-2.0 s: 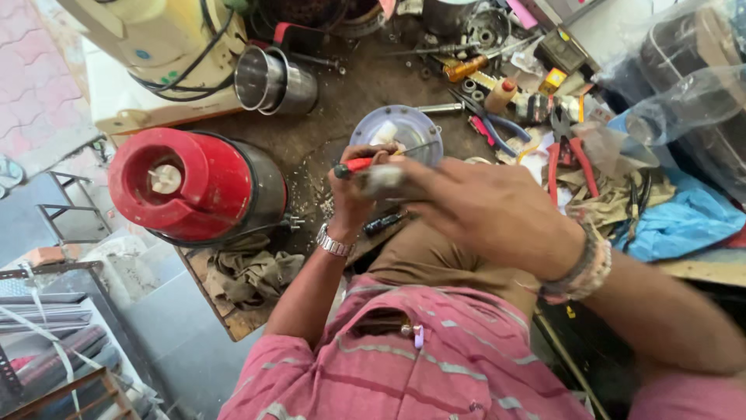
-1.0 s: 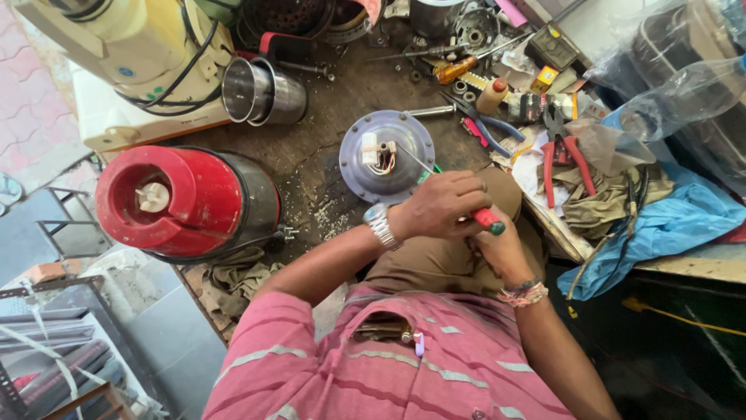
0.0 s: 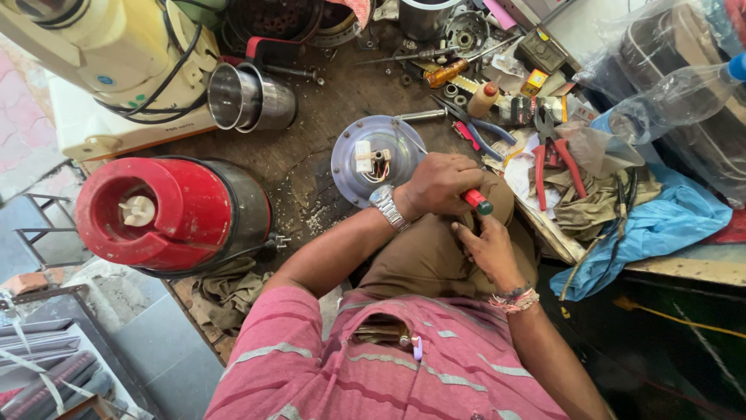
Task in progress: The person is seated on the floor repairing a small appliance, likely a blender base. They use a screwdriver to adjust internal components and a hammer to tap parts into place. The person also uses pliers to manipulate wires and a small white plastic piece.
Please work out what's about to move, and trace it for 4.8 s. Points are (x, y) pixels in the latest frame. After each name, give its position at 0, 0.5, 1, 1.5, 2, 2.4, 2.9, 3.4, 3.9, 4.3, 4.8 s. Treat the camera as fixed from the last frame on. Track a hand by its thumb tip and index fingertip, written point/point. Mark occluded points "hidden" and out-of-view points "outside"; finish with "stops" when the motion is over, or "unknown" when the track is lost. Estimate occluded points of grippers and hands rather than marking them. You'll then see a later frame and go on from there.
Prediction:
round blue-grey motor housing with white connector: (379, 162) (379, 162) (379, 162) (379, 162) (379, 162) (379, 162) (379, 162) (369, 145) stops
red-handled screwdriver with green cap: (452, 176) (451, 175) (452, 174) (463, 227) (359, 225) (338, 198) (315, 177) (442, 149) (428, 96) (334, 112) (334, 112)
ball-peen hammer with wooden handle: (474, 220) (478, 218) (563, 295) (517, 234) (496, 157) (479, 137) (486, 140) stops
left hand: (478, 197)/(468, 185) (480, 194)/(466, 178) (469, 177)/(468, 170) (495, 250)/(497, 236) (379, 216)/(369, 206) (361, 196)/(335, 189) (328, 169)/(309, 157) (386, 160)/(353, 108) (371, 149)/(383, 119) (383, 150)/(377, 120) (370, 153)/(389, 124)
right hand: (454, 226)/(464, 224) (463, 226)/(472, 209) (499, 245)/(507, 236) (492, 242)/(508, 219) (493, 176)/(486, 152) (467, 158)/(462, 132) (412, 202)/(403, 178) (446, 192)/(447, 175) (448, 125)/(449, 111) (410, 141)/(412, 133) (409, 144)/(408, 137)

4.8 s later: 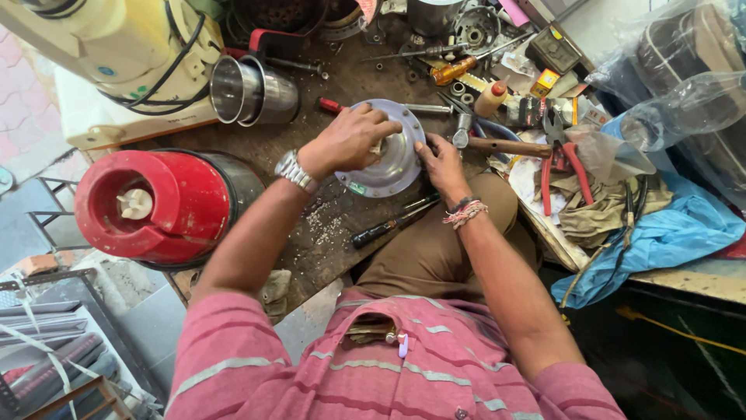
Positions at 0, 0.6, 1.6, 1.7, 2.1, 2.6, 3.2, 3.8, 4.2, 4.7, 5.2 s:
round blue-grey motor housing with white connector: (379, 148) (379, 148) (379, 148) (379, 150) (373, 153) (368, 149) (368, 149) (359, 149) (359, 152) (352, 147) (354, 153)
ball-peen hammer with wooden handle: (494, 144) (494, 144) (484, 144) (486, 144) (447, 164) (468, 147) (459, 152) (470, 149) (489, 155) stops
left hand: (376, 154)/(396, 125) (390, 116)/(358, 116) (378, 155)/(392, 120) (379, 154)/(387, 119) (375, 156)/(382, 120) (374, 146)/(362, 124) (372, 140)/(355, 123) (363, 143)/(346, 127) (367, 152)/(356, 129) (363, 131)/(333, 127) (345, 164)/(373, 124)
right hand: (416, 145)/(416, 138) (416, 146)/(417, 144) (483, 160)/(492, 145) (479, 151)/(489, 140) (447, 157)/(444, 168) (462, 151)/(463, 154) (460, 151)/(452, 163) (464, 163)/(475, 141) (431, 152)/(442, 139) (389, 150)/(395, 151) (392, 154)/(391, 151)

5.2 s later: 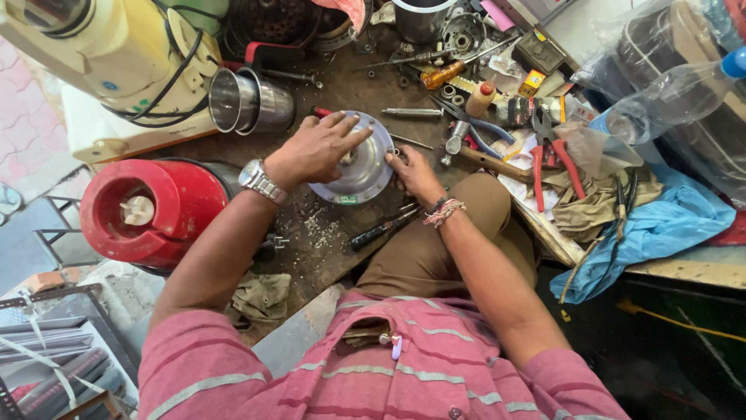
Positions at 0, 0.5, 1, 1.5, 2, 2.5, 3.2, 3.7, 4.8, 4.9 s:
round blue-grey motor housing with white connector: (350, 157) (347, 161) (354, 166) (366, 169) stops
black-handled screwdriver: (389, 225) (389, 225) (389, 225) (389, 225) (389, 225) (389, 225) (414, 211) (449, 142) (425, 130) (423, 130)
left hand: (340, 168)/(366, 129) (361, 151)/(338, 133) (310, 157)/(307, 147) (324, 153)/(321, 148) (321, 154)/(320, 145) (321, 153)/(320, 145) (320, 156)/(320, 144) (321, 158)/(323, 141) stops
right hand: (387, 158)/(386, 155) (384, 161)/(385, 157) (392, 170)/(396, 172) (438, 165)/(437, 154) (440, 160)/(442, 144) (411, 216)/(414, 206) (405, 216)/(401, 196) (448, 150)/(472, 116) (418, 133)/(423, 109) (424, 104)/(419, 95)

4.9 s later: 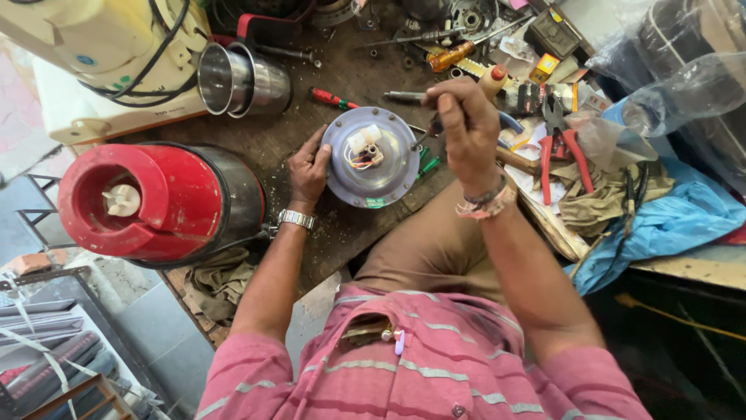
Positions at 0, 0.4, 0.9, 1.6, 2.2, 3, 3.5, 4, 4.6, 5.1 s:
black-handled screwdriver: (438, 125) (443, 110) (441, 129) (467, 125) (436, 153) (487, 123) (452, 195) (396, 211) (391, 205) (391, 205)
red-handled pliers: (559, 146) (559, 146) (559, 146) (559, 146) (559, 146) (559, 146) (559, 146) (559, 146) (561, 141) (575, 136)
right hand: (440, 96)/(434, 85) (439, 105)/(433, 114) (433, 93)/(426, 97) (461, 130)/(493, 89) (427, 161)/(422, 134) (490, 131)/(529, 86) (457, 187)/(485, 161) (426, 196)/(429, 187) (545, 183)/(569, 163) (575, 142)/(590, 133)

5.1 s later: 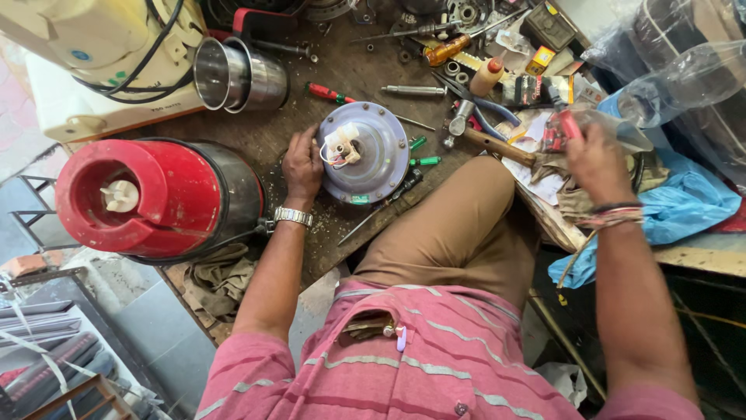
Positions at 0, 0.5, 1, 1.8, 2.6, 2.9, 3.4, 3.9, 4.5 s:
red-handled pliers: (571, 128) (477, 153) (461, 146) (453, 176) (463, 158) (460, 158) (465, 139) (468, 139) (557, 144)
right hand: (572, 135)/(586, 126) (492, 180)/(492, 161) (483, 171)/(468, 149) (465, 201)/(462, 197) (481, 184)/(476, 165) (475, 184)/(474, 169) (495, 155)/(485, 147) (500, 158)/(484, 149) (551, 173)/(568, 148)

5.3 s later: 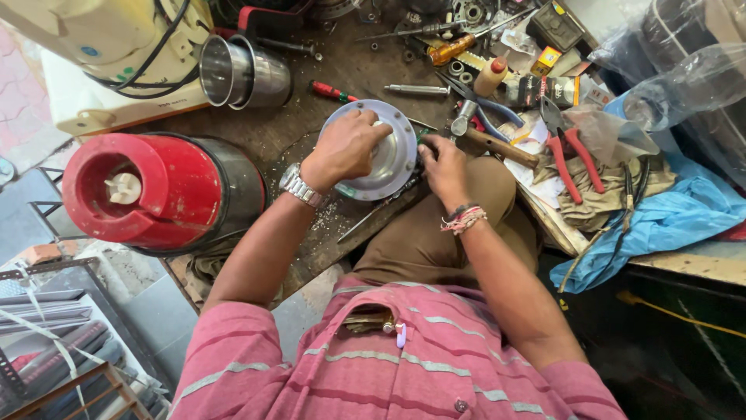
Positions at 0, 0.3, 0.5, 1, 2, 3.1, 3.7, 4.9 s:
red-handled pliers: (565, 146) (565, 146) (565, 146) (558, 134) (429, 151) (431, 146) (431, 136) (475, 120)
left hand: (368, 150)/(387, 132) (366, 150)/(388, 125) (370, 159)/(377, 110) (377, 138)/(356, 96) (370, 140)/(345, 103) (367, 138)/(345, 102) (363, 142)/(344, 102) (364, 150)/(352, 112)
right hand: (420, 148)/(424, 136) (430, 143)/(430, 137) (530, 142)/(547, 125) (556, 162)/(580, 139) (434, 177)/(438, 165) (436, 170)/(438, 156) (441, 169)/(441, 157) (487, 143)/(473, 123)

